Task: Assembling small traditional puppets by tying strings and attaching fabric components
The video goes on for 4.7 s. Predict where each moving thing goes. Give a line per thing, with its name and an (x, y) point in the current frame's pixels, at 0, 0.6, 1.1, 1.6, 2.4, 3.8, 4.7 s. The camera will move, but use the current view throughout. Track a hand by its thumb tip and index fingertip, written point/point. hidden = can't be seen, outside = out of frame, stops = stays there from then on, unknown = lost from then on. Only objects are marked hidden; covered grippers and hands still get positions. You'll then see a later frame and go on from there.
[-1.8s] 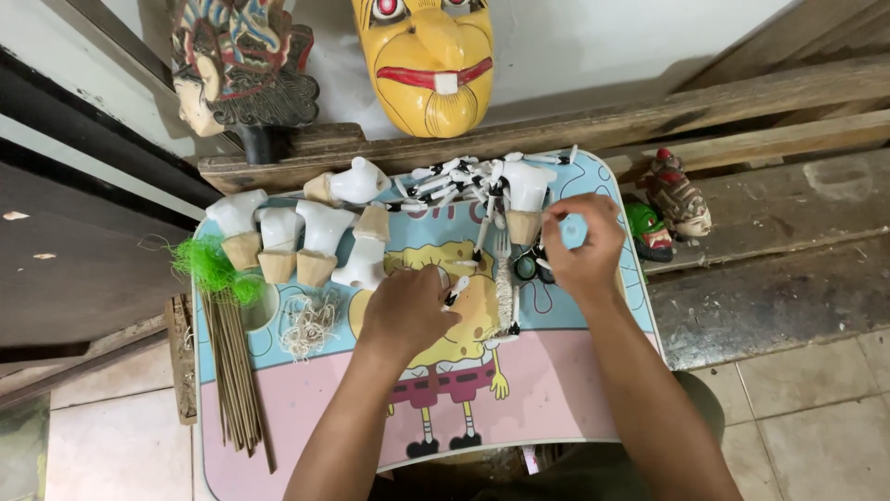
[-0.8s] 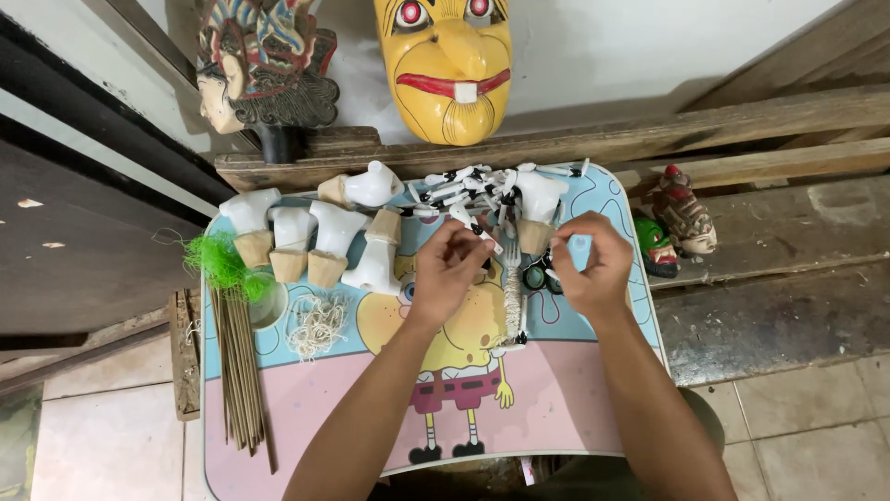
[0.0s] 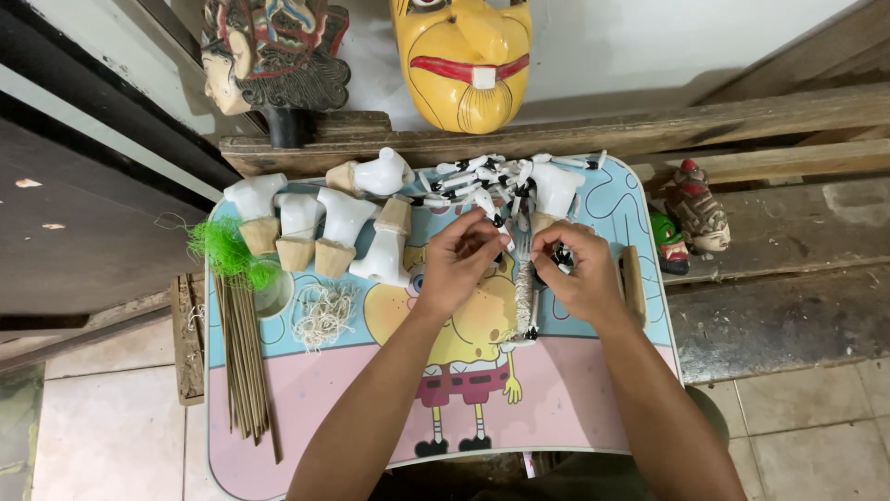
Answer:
white and black jointed puppet arm: (496, 223) (499, 223) (500, 223) (499, 226) (499, 225) (523, 234) (543, 247)
left hand: (507, 240)/(491, 213) (511, 245)/(496, 215) (509, 244)/(497, 220) (511, 244)/(498, 227) (511, 244)/(496, 226) (516, 248)/(514, 232) (473, 228)/(482, 230)
right hand: (535, 255)/(533, 254) (535, 250)/(531, 250) (534, 249)/(531, 251) (535, 248)/(532, 250) (529, 248)/(528, 248) (521, 248)/(524, 238) (523, 244)/(528, 245)

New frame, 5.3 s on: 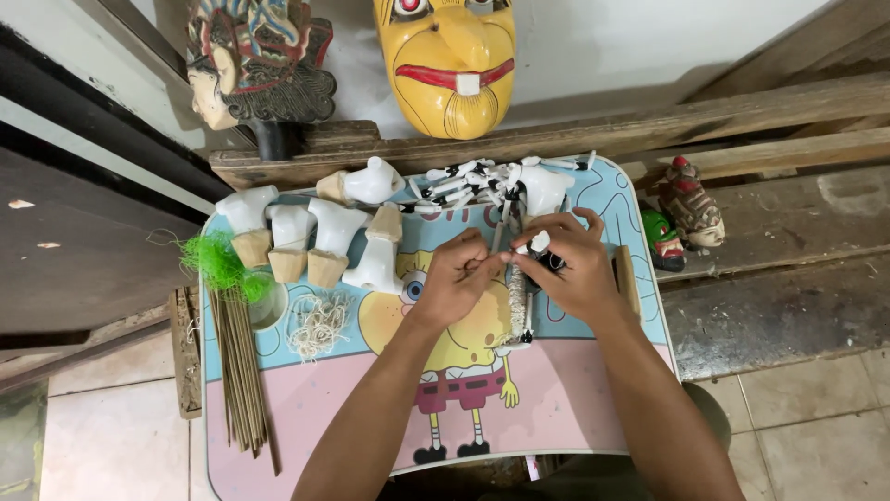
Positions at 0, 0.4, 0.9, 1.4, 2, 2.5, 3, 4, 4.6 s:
white and black jointed puppet arm: (534, 245) (548, 233) (554, 245) (527, 266) (502, 245) (497, 244) (491, 237) (496, 244) (501, 248)
left hand: (508, 255)/(471, 277) (488, 240)/(453, 271) (497, 252)/(488, 232) (519, 265)/(513, 238) (503, 247)/(503, 243) (498, 245)/(496, 249) (494, 239)/(496, 248) (500, 243)/(497, 240) (508, 253)/(504, 242)
right hand: (513, 250)/(518, 251) (525, 242)/(527, 238) (528, 248)/(531, 245) (532, 260)/(528, 246) (510, 267)/(516, 244) (517, 256)/(510, 253) (532, 251)/(528, 247) (506, 257)/(506, 233) (501, 268)/(508, 237)

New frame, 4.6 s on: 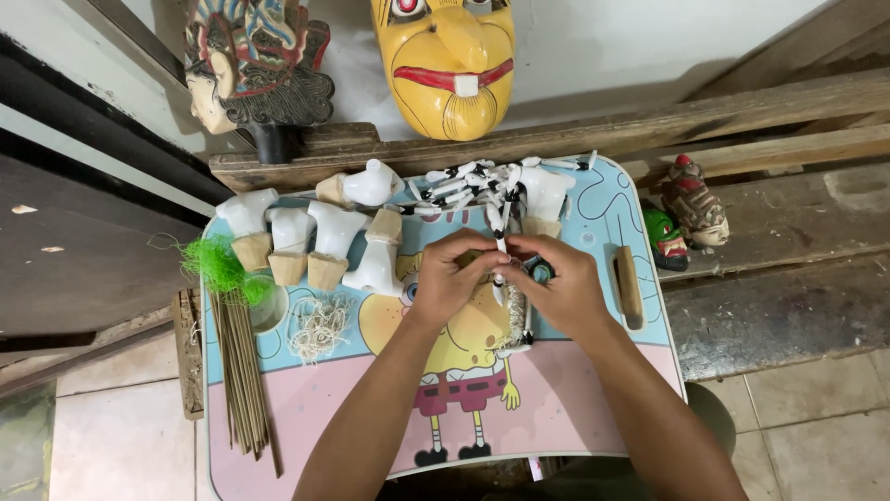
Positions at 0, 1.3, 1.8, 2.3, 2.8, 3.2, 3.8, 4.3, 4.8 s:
white and black jointed puppet arm: (501, 250) (519, 256) (522, 257) (522, 258) (526, 256) (522, 254) (511, 255) (516, 246) (514, 248)
left hand: (508, 255)/(504, 244) (506, 257)/(504, 263) (509, 257)/(505, 260) (492, 246)/(494, 263) (490, 251)/(494, 267) (492, 256)/(498, 261) (489, 243)/(486, 249) (486, 239)/(485, 241) (486, 243)/(481, 236)
right hand: (501, 271)/(507, 240) (514, 273)/(522, 259) (516, 266)/(523, 260) (522, 267)/(529, 259) (514, 266)/(520, 260) (517, 270)/(528, 267) (510, 270)/(515, 268) (509, 263)/(519, 259) (507, 264)/(518, 260)

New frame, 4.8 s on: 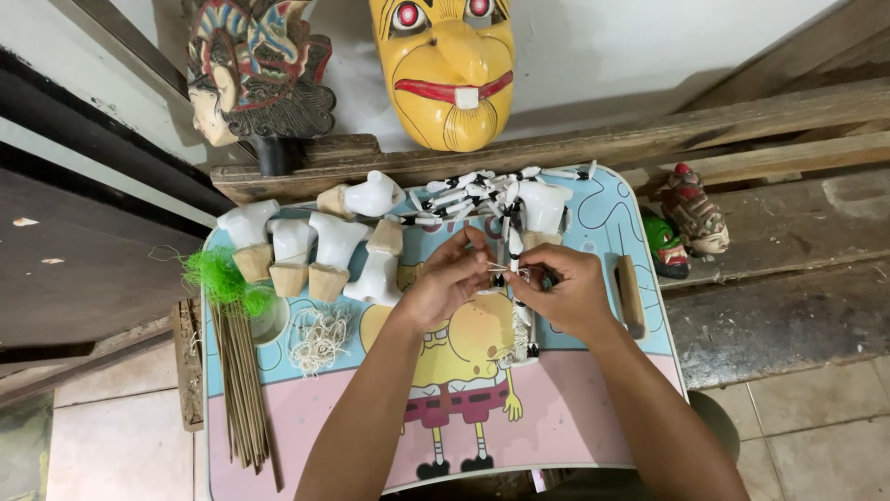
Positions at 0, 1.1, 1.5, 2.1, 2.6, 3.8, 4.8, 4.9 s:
white and black jointed puppet arm: (515, 259) (502, 261) (492, 252) (487, 249) (486, 247) (498, 257) (509, 250) (514, 246)
short white string: (501, 269) (510, 264) (513, 267) (515, 265) (513, 265) (506, 263) (510, 259) (514, 257)
left hand: (486, 254)/(482, 246) (499, 261)/(492, 272) (498, 264)/(493, 270) (494, 256)/(488, 272) (500, 255)/(496, 263) (491, 267)/(469, 249) (492, 269)/(494, 261) (498, 273)/(499, 246)
right hand: (507, 275)/(518, 271) (524, 263)/(513, 257) (511, 281)/(513, 271) (516, 276)/(515, 266) (514, 274)/(516, 260) (505, 273)/(506, 262) (513, 267)/(514, 258) (516, 264)/(519, 252)

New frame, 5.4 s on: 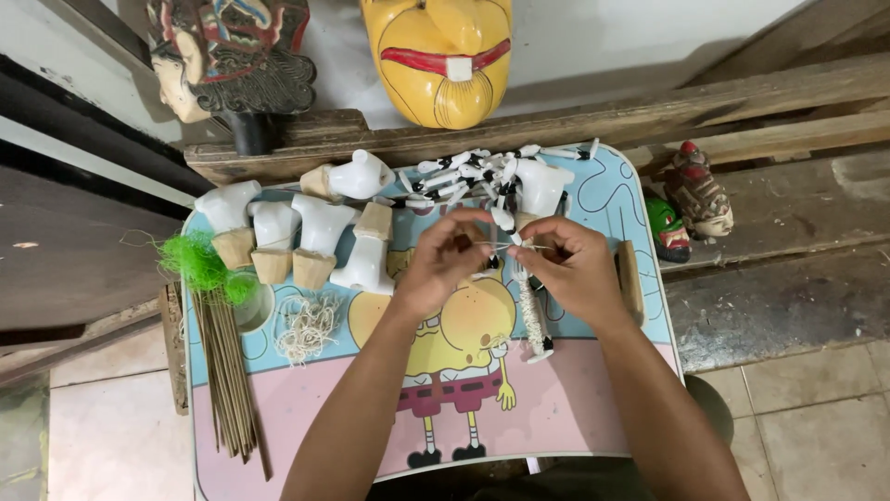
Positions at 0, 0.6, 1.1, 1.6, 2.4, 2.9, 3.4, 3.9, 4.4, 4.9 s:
white and black jointed puppet arm: (510, 231) (505, 245) (526, 267) (520, 259) (501, 249) (499, 261) (505, 250) (492, 261) stops
short white string: (512, 245) (502, 248) (507, 231) (501, 243) (511, 233) (515, 241) (510, 240) (490, 251) (484, 255) (496, 249)
left hand: (490, 254)/(491, 219) (495, 261)/(497, 247) (488, 248)/(484, 215) (494, 250)/(492, 228) (477, 231)/(479, 214) (470, 227)/(476, 200) (499, 256)/(500, 225) (477, 234)/(501, 218) (470, 224)/(471, 204) (425, 223)/(419, 204)
right hand: (512, 255)/(518, 241) (521, 259)/(513, 244) (539, 234)/(533, 242) (504, 260)/(499, 236) (526, 241)/(524, 235) (523, 241)/(522, 236) (522, 236)/(521, 232) (499, 252)/(492, 254) (499, 268)/(492, 271) (511, 246)/(509, 244)

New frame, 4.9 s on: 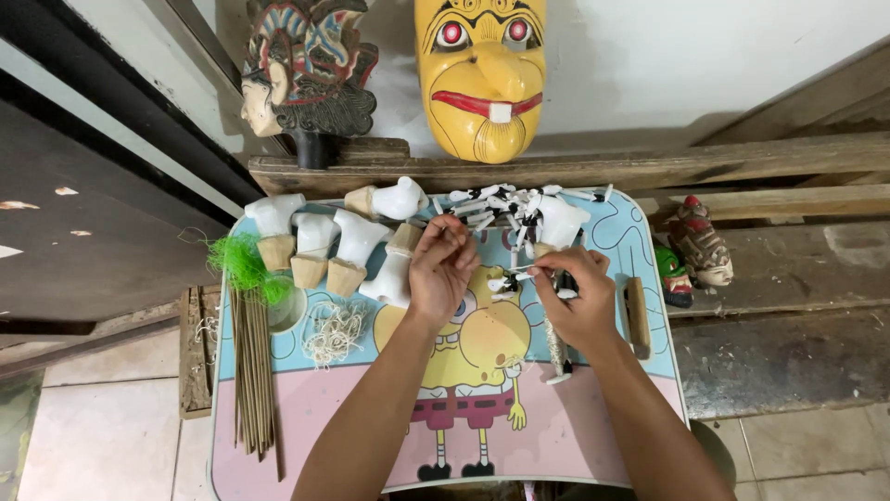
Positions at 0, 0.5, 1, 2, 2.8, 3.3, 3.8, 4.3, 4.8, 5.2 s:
white and black jointed puppet arm: (515, 281) (526, 271) (533, 266) (530, 278) (505, 294) (507, 292) (510, 290) (510, 282) (523, 261) (512, 269)
short white string: (523, 269) (555, 251) (544, 258) (545, 271) hidden hidden (518, 279) (520, 270) (527, 274) (514, 276)
left hand: (458, 242)/(455, 224) (490, 270)/(509, 248) (509, 275)/(525, 266) (521, 278)/(530, 259) (508, 260)/(509, 299) (521, 277)/(525, 286) (516, 272)/(518, 273) (513, 270)/(514, 268) (521, 270)/(518, 275) (512, 262)/(522, 271)
right hand: (536, 268)/(536, 264) (564, 252)/(565, 242) (554, 260)/(559, 247) (547, 271)/(559, 255) (511, 290)/(509, 288) (511, 293)/(510, 300) (518, 291)/(518, 296) (530, 275)/(545, 261) (535, 271)/(555, 259) (512, 282)/(520, 273)

